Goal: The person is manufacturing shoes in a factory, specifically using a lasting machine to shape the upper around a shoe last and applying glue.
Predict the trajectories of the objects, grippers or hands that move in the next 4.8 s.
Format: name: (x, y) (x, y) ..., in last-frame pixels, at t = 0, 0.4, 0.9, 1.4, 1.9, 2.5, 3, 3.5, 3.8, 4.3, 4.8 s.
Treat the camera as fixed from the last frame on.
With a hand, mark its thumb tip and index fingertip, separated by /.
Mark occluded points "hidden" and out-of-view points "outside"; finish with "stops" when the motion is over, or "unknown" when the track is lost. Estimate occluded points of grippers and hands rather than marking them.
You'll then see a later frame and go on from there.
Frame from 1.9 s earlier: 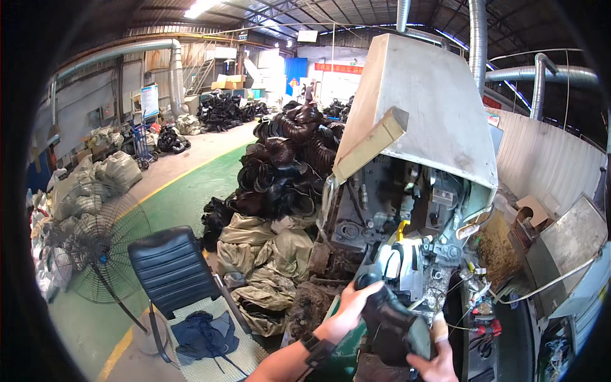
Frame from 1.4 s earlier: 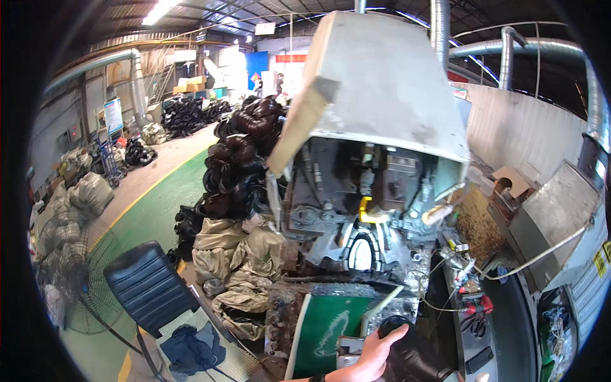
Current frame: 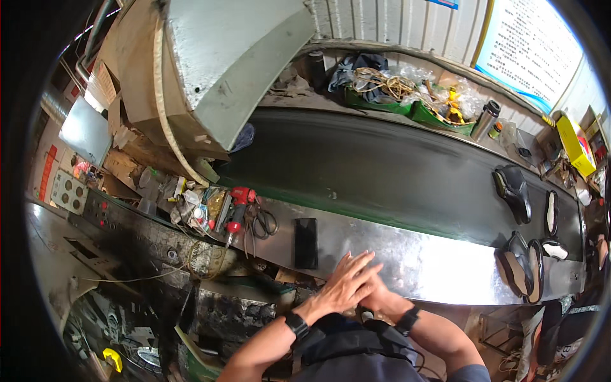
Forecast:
black leather shoe upper: (243, 137) (245, 137) (247, 138) (292, 137) (402, 228) (377, 268) (353, 278) (345, 275) (368, 241) (395, 211) (408, 206)
left hand: (374, 288)/(379, 265) (274, 183)/(267, 165) (240, 173)/(235, 153) (277, 153)/(273, 155) (355, 249)/(360, 238) (325, 248)/(341, 239) (311, 262)/(326, 254) (310, 254)/(330, 253) (341, 245)/(346, 243) (249, 167)/(244, 169) (235, 156)/(224, 153)
right hand: (355, 270)/(344, 266) (421, 292)/(424, 283) (408, 287)/(416, 276) (384, 257)/(393, 240) (381, 278)/(423, 247) (405, 275)/(420, 243) (379, 293)/(375, 257) (372, 289)/(369, 258) (406, 259)/(414, 257) (413, 282)/(428, 259) (394, 293)/(407, 275)

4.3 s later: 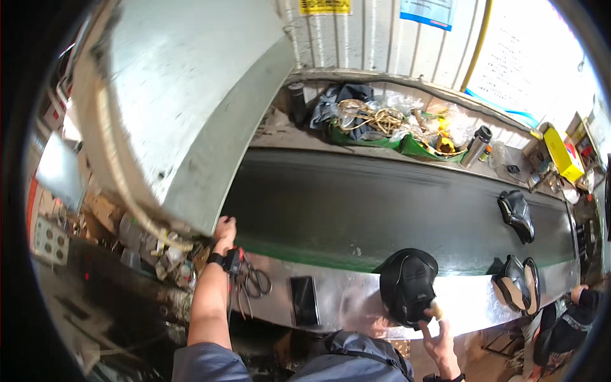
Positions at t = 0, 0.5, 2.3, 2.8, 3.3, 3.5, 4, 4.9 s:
black leather shoe upper: (409, 285) (411, 282) (392, 306) (397, 324) (388, 331) (362, 366) outside outside
green shoe last: hidden hidden (416, 336) (425, 350) (413, 360) outside hidden hidden
left hand: (233, 217)/(228, 218) (215, 200)/(203, 197) (364, 261)/(359, 264) (376, 285)/(360, 288) (368, 293)/(360, 294) (339, 319)/(331, 316) outside outside
right hand: (421, 326)/(434, 305) (402, 337)/(413, 319) (401, 352)/(421, 329) (407, 364)/(421, 331) (403, 377)/(413, 334) (399, 346)/(400, 315) outside outside

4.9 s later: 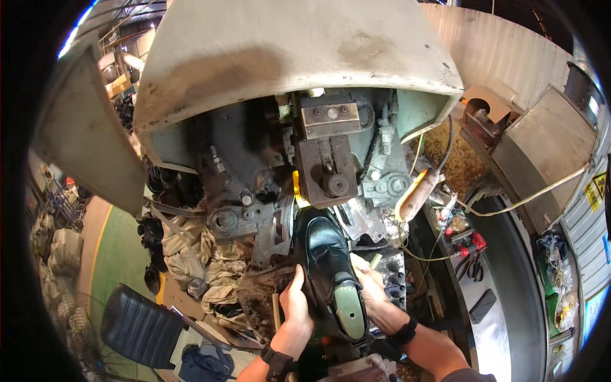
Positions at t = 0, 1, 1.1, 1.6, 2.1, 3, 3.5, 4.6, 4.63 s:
left hand: (299, 268)/(312, 269) (299, 268)/(315, 268) (298, 268)/(315, 268) (242, 317)/(247, 319) (274, 354)/(269, 351) (364, 306)/(316, 280) (352, 304)/(313, 280) (348, 282)/(322, 264) (347, 282)/(321, 264)
right hand: (348, 263)/(344, 258) (349, 254)/(344, 251) (349, 254)/(342, 252) (410, 277)/(408, 274) (405, 314)/(407, 316) (377, 300)/(378, 289) stops

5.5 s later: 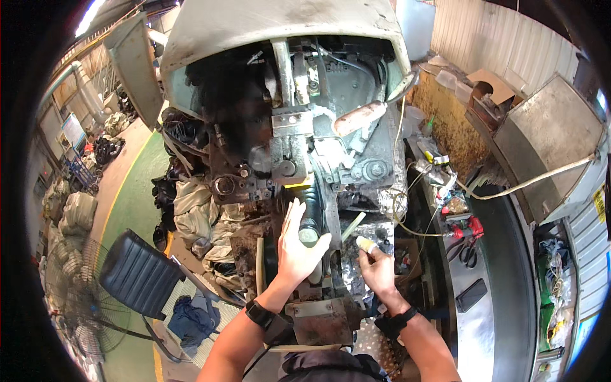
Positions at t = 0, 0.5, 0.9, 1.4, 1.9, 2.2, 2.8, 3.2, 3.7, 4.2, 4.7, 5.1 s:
black leather shoe upper: (305, 208) (316, 219) (320, 214) (328, 293) (442, 349) (499, 377) outside stops
green shoe last: (308, 235) (302, 265) (310, 253) (359, 356) (466, 362) (496, 380) outside stops
left hand: (322, 237)/(298, 203) (333, 238)/(327, 216) (303, 218)/(300, 203) (321, 271)/(322, 248) (432, 299)/(431, 300) (433, 325)/(436, 316) (430, 329)/(433, 321) (462, 303)/(470, 289) (464, 304)/(469, 284) (452, 313)/(468, 289) (450, 313)/(470, 298) (454, 311)/(470, 293)
right hand: (361, 252)/(362, 243) (334, 279)/(357, 236) (312, 271)/(347, 234) (361, 355)/(388, 324) (451, 367)/(473, 353) outside (467, 370)/(471, 369) outside outside outside outside/(466, 379) outside/(461, 381)

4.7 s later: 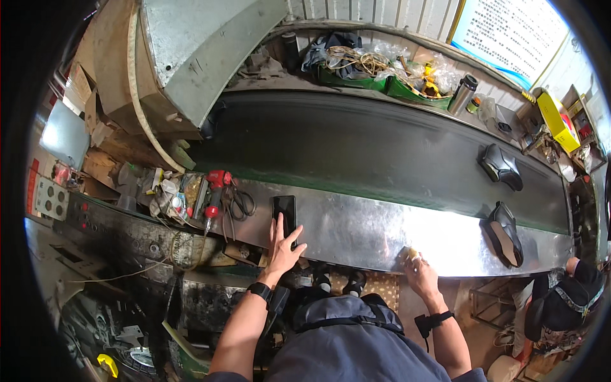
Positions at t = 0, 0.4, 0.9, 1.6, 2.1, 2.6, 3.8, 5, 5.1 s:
black leather shoe upper: (211, 120) (211, 120) (211, 120) (211, 120) (211, 120) (211, 120) (211, 120) (234, 108) (248, 116)
left hand: (303, 248)/(294, 220) (301, 244)/(289, 216) (297, 249)/(293, 223) (299, 250)/(294, 222) (298, 249)/(292, 223) (296, 249)/(294, 222) (296, 249)/(293, 222) (232, 133)/(229, 125) (246, 126)/(245, 126)
right hand: (411, 263)/(406, 253) (412, 268)/(405, 257) (412, 267)/(405, 255) (411, 264)/(408, 259) (412, 264)/(410, 255) (412, 264)/(409, 256) (407, 262)/(411, 263) (362, 193)/(371, 188) (349, 184)/(363, 181)

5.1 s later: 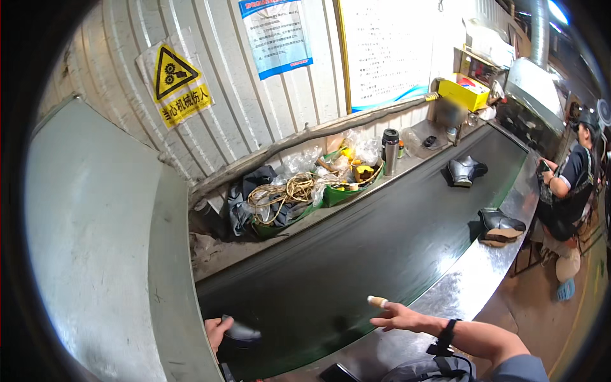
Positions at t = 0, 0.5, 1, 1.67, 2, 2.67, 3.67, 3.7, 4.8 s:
black leather shoe upper: (239, 333) (313, 305) (348, 311) (461, 304) (487, 333) (452, 348) hidden hidden hidden
green shoe last: hidden hidden (206, 334) (394, 343) (420, 345) (454, 348) outside outside hidden
left hand: (231, 325)/(228, 323) (221, 330)/(220, 335) (222, 345)/(197, 347) (432, 357)/(437, 348) (419, 330)/(426, 325) (374, 330)/(373, 335) outside outside unknown
right hand: (374, 322)/(375, 303) (364, 298)/(386, 285) (371, 295)/(370, 288) (491, 283)/(478, 284) (500, 315)/(499, 301) (460, 361)/(454, 327) outside outside unknown

